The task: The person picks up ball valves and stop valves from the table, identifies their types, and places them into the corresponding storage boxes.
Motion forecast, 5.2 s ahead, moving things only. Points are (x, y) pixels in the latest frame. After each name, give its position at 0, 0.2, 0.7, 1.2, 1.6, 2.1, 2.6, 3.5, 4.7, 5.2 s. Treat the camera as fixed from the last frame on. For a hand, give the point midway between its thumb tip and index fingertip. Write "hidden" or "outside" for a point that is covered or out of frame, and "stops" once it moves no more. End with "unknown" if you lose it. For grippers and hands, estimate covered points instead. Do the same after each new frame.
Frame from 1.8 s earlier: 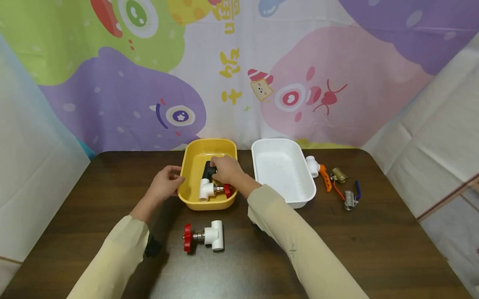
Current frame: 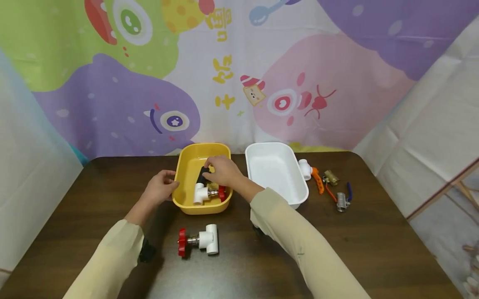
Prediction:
right hand: (205, 170) (204, 169) (205, 172) (204, 176) (205, 181) (204, 190) (204, 197) (203, 214) (199, 235) (197, 240)

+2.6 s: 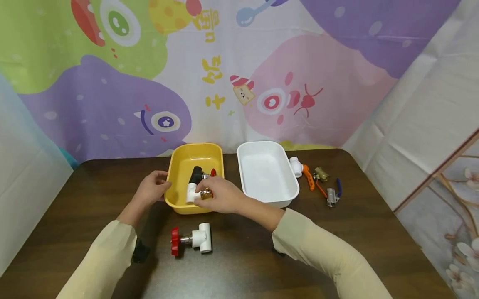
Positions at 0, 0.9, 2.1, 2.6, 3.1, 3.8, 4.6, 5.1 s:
white stop valve with red handwheel: (194, 239) (194, 239) (194, 239) (194, 239) (194, 240) (194, 241) (197, 227) (198, 222)
right hand: (196, 196) (196, 213) (192, 234) (190, 239) (190, 239) (190, 239) (192, 227) (193, 222)

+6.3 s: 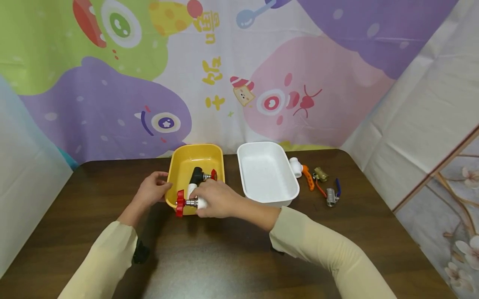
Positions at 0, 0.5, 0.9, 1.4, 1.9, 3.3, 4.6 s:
white stop valve with red handwheel: (198, 203) (199, 196) (200, 191) (201, 184) (202, 180) (196, 178) (196, 183)
right hand: (194, 203) (195, 197) (196, 193) (197, 186) (198, 180) (192, 179) (192, 182)

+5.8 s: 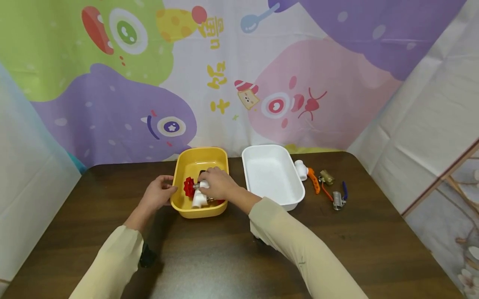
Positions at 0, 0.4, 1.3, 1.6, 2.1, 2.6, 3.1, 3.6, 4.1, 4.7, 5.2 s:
left hand: (177, 181) (178, 181) (177, 180) (175, 178) (171, 171) (184, 166) (199, 162) (214, 162) (226, 166) (236, 169) (244, 171)
right hand: (199, 184) (200, 184) (204, 181) (209, 178) (219, 174) (234, 170) (248, 167) (263, 167) (280, 167) (297, 171) (313, 174)

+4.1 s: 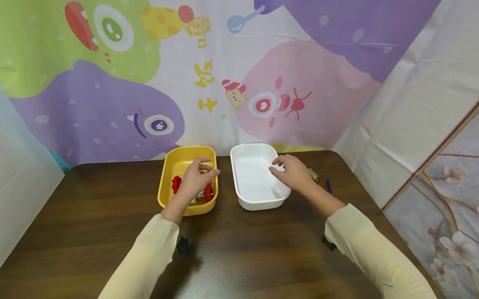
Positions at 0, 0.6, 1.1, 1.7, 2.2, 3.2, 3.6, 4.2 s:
silver ball valve with blue lever: (329, 186) (329, 186) (329, 186) (329, 186) (329, 186) (319, 185) (318, 184) (311, 176)
left hand: (214, 164) (224, 168) (232, 170) (235, 172) (236, 174) stops
right hand: (267, 165) (283, 169) (299, 172) (312, 177) (319, 181) (318, 189) (318, 192) (315, 185)

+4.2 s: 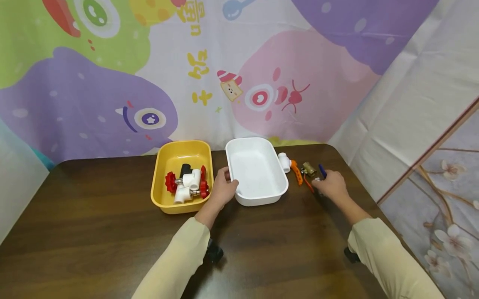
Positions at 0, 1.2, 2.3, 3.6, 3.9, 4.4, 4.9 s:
silver ball valve with blue lever: (320, 179) (310, 164) (294, 162) (273, 162) (269, 162) (259, 163) (253, 164)
right hand: (312, 180) (298, 166) (282, 163) (263, 163) (260, 165) (252, 166) (246, 167)

